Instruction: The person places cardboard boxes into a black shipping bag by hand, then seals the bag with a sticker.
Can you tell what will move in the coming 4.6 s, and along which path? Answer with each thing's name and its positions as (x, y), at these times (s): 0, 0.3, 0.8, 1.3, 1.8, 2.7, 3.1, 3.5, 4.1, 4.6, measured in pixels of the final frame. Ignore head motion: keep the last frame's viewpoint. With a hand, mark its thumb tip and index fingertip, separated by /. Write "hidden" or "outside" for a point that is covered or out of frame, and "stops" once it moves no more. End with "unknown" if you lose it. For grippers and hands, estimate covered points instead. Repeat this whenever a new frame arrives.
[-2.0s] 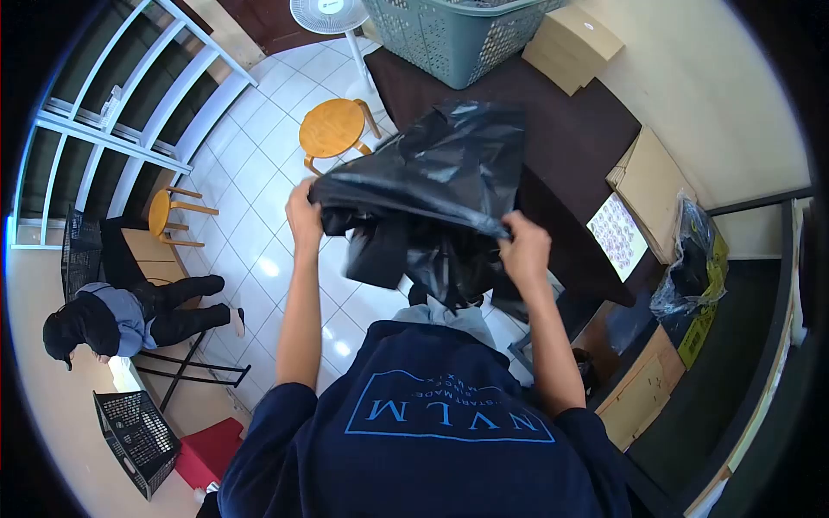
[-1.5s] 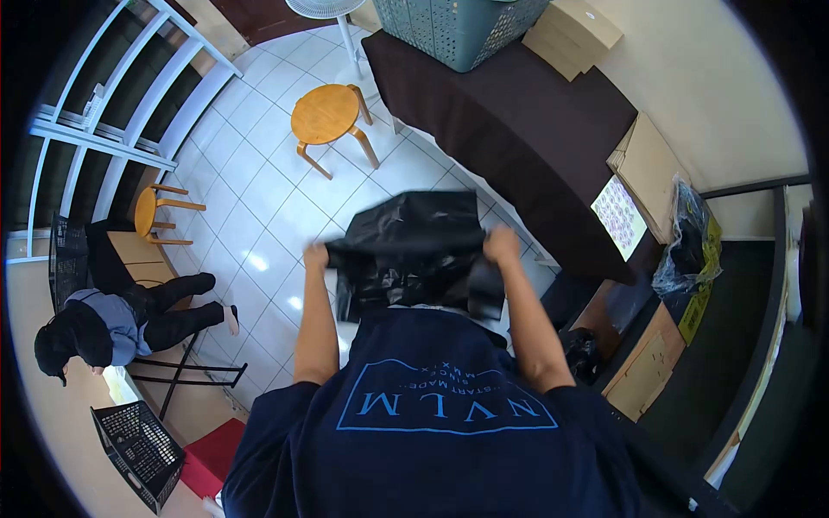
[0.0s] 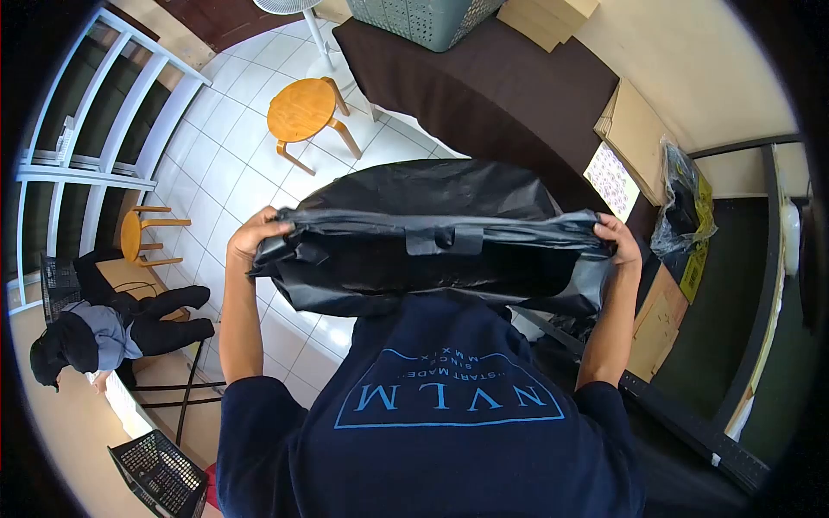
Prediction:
black plastic shipping bag: (430, 238) (437, 246) (465, 229) (503, 233) (475, 257) (467, 206) (450, 192) (491, 211) (492, 192) (473, 178)
left hand: (289, 227)/(289, 225) (283, 221)/(296, 214) (274, 180)/(291, 163) (363, 181)/(355, 162) (316, 227)/(325, 236) (383, 274)/(410, 251) (369, 146)/(317, 128) (367, 186)/(376, 175) (348, 142)/(368, 128) (309, 124)/(336, 115)
right hand: (595, 230)/(586, 222) (613, 210)/(605, 201) (648, 201)/(634, 196) (665, 220)/(654, 209) (635, 237)/(633, 237) (518, 157)/(517, 178) (524, 179)/(519, 206) (600, 161)/(607, 163) (488, 291)/(492, 281) (547, 256)/(568, 247)

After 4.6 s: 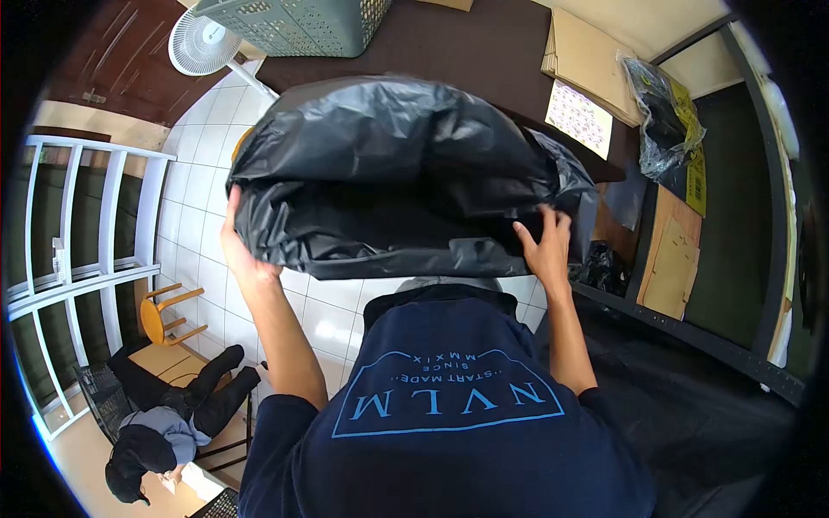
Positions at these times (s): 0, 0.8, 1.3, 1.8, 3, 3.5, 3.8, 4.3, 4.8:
black plastic shipping bag: (408, 179) (429, 200) (463, 213) (440, 176) (347, 168) (394, 214) (431, 210) (466, 64) outside
left hand: (237, 194)/(256, 176) (249, 247)/(258, 238) (447, 196)/(439, 162) (390, 129)/(403, 141) (360, 235)/(343, 246) (302, 249)/(295, 224) (322, 263)/(312, 226) (301, 154)/(280, 128) (481, 51)/(475, 18)
right hand: (523, 224)/(543, 207) (583, 188)/(578, 183) (497, 157)/(499, 157) (538, 141)/(578, 125) (429, 112)/(429, 97) (566, 133)/(563, 121) (631, 145)/(628, 130) (702, 57)/(704, 34) outside

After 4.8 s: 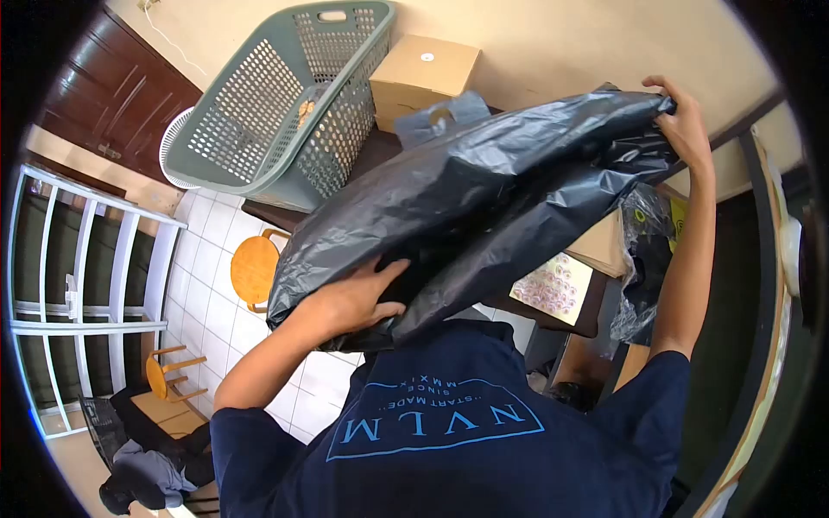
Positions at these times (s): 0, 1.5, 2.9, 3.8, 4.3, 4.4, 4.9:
black plastic shipping bag: (473, 214) (461, 234) (452, 212) stops
cardboard box with round sticker: (425, 70) (425, 70) (425, 70) (427, 70) (455, 60) (475, 73) (458, 197)
left hand: (401, 311)/(405, 252) (391, 259)/(403, 225) (466, 217)/(462, 210) (387, 72)/(382, 99) (393, 54)/(401, 68) (374, 61)/(394, 71) (403, 214)/(395, 215)
right hand: (659, 111)/(650, 82) (475, 206)/(464, 179) (484, 221)/(482, 211) (456, 67)/(466, 84) (506, 37)/(500, 42) (526, 38)/(527, 47) (496, 167)/(502, 170)

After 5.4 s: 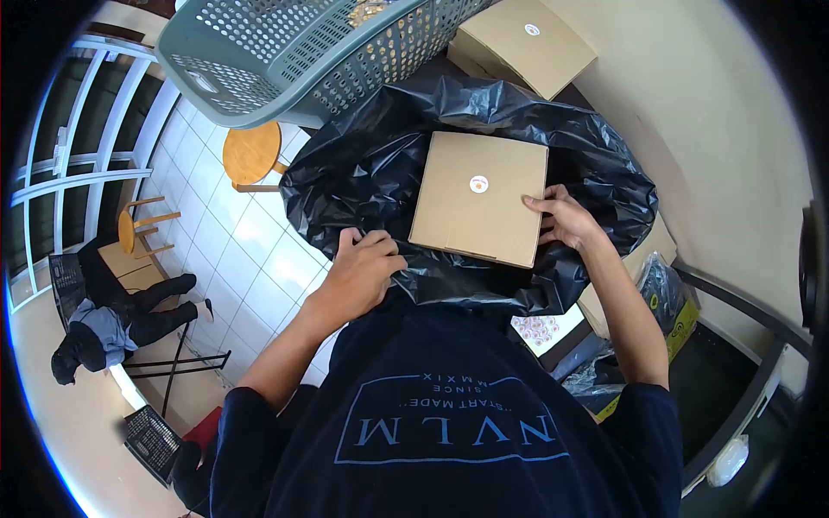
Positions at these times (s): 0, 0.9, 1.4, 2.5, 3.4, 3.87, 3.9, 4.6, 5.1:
cardboard box with round sticker: (527, 44) (530, 38) (537, 50) (478, 201) (479, 198) (479, 206) stops
cardboard box with round sticker: (487, 74) (487, 74) (487, 74) (487, 74) (487, 74) (487, 74) (487, 74) (512, 54) (512, 51)
left hand: (384, 281)/(401, 269) (509, 31)/(485, 31) (502, 25)/(467, 36) (434, 227)/(417, 192) (446, 223)/(414, 201) (446, 217)/(414, 224) (450, 206)/(421, 214) (482, 39)/(461, 49) (492, 39)/(483, 50)
right hand: (527, 195)/(541, 196) (575, 56)/(587, 77) (570, 65)/(565, 80) (523, 221)/(537, 220) (528, 224)/(529, 223) (558, 203)/(556, 211) (570, 185)/(565, 195) (537, 62)/(537, 80) (536, 62)/(529, 85)

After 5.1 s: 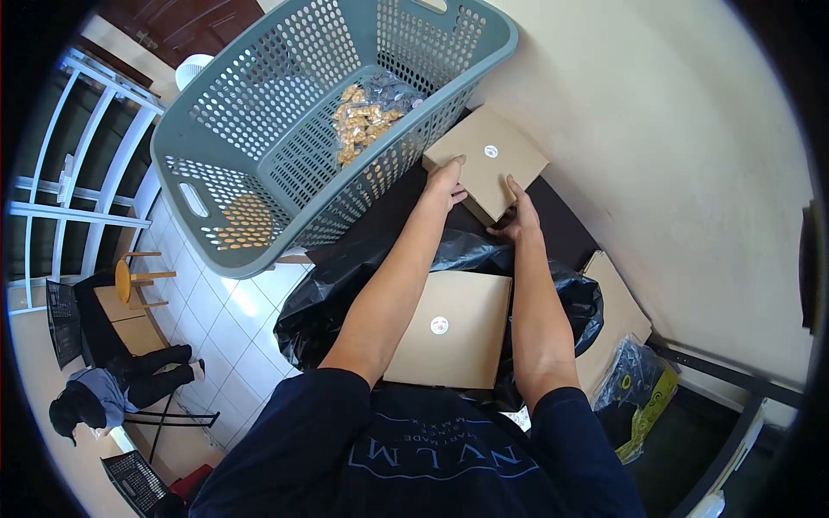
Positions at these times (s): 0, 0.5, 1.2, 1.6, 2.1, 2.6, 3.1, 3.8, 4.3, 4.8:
black plastic shipping bag: (438, 317) (438, 317) (438, 317) (438, 317) (438, 317) (439, 314) (448, 324) (453, 361) (463, 321) (480, 342)
cardboard box with round sticker: (486, 162) (497, 163) (442, 365) (440, 343) (452, 342) (462, 350) stops
left hand: (464, 155)/(457, 163) (435, 210)/(447, 202) (371, 340)/(387, 312) (408, 347)/(388, 301) (409, 352)/(392, 312) (310, 313)/(319, 300) (294, 314)/(306, 303) (261, 326)/(264, 313) (288, 277)/(308, 261) (193, 339)/(210, 338)
right hand: (507, 176)/(502, 194) (525, 178)/(520, 188) (515, 379)/(511, 354) (491, 357)/(506, 342) (507, 354)/(511, 339) (580, 330)/(556, 318) (591, 341)/(592, 326) (666, 361)/(667, 343) (630, 289)/(612, 277) (680, 345)/(688, 321)

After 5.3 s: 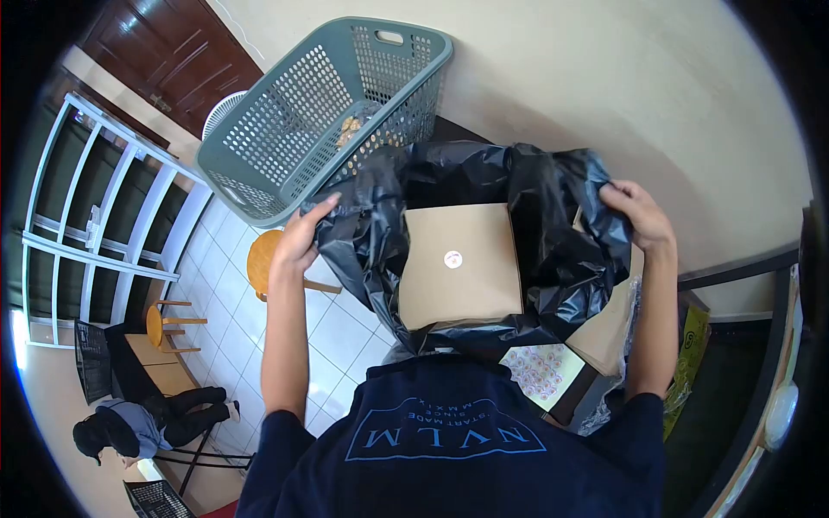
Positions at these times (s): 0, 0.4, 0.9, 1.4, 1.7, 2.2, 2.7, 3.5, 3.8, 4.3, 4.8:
black plastic shipping bag: (466, 246) (471, 221) (455, 185) (481, 180) (478, 179) (477, 168) (467, 184) (497, 200) (490, 200) (487, 198) (483, 199)
left hand: (333, 198)/(336, 192) (267, 193)/(274, 184) (201, 126)/(211, 114) (207, 92)/(222, 68) (189, 92)/(201, 68) (483, 329)/(483, 192) (460, 234)/(474, 214) (462, 164)/(474, 150) (459, 169)/(471, 153) (466, 151)/(467, 140) (479, 156)/(472, 138)
right hand: (601, 193)/(590, 189) (698, 188)/(689, 173) (711, 125)/(703, 122) (739, 105)/(730, 97) (734, 120)/(723, 113) (706, 104)/(720, 87) (523, 124)/(509, 107) (517, 173)/(521, 144) (517, 174)/(519, 159) (534, 170)/(539, 160) (498, 190)/(503, 175)

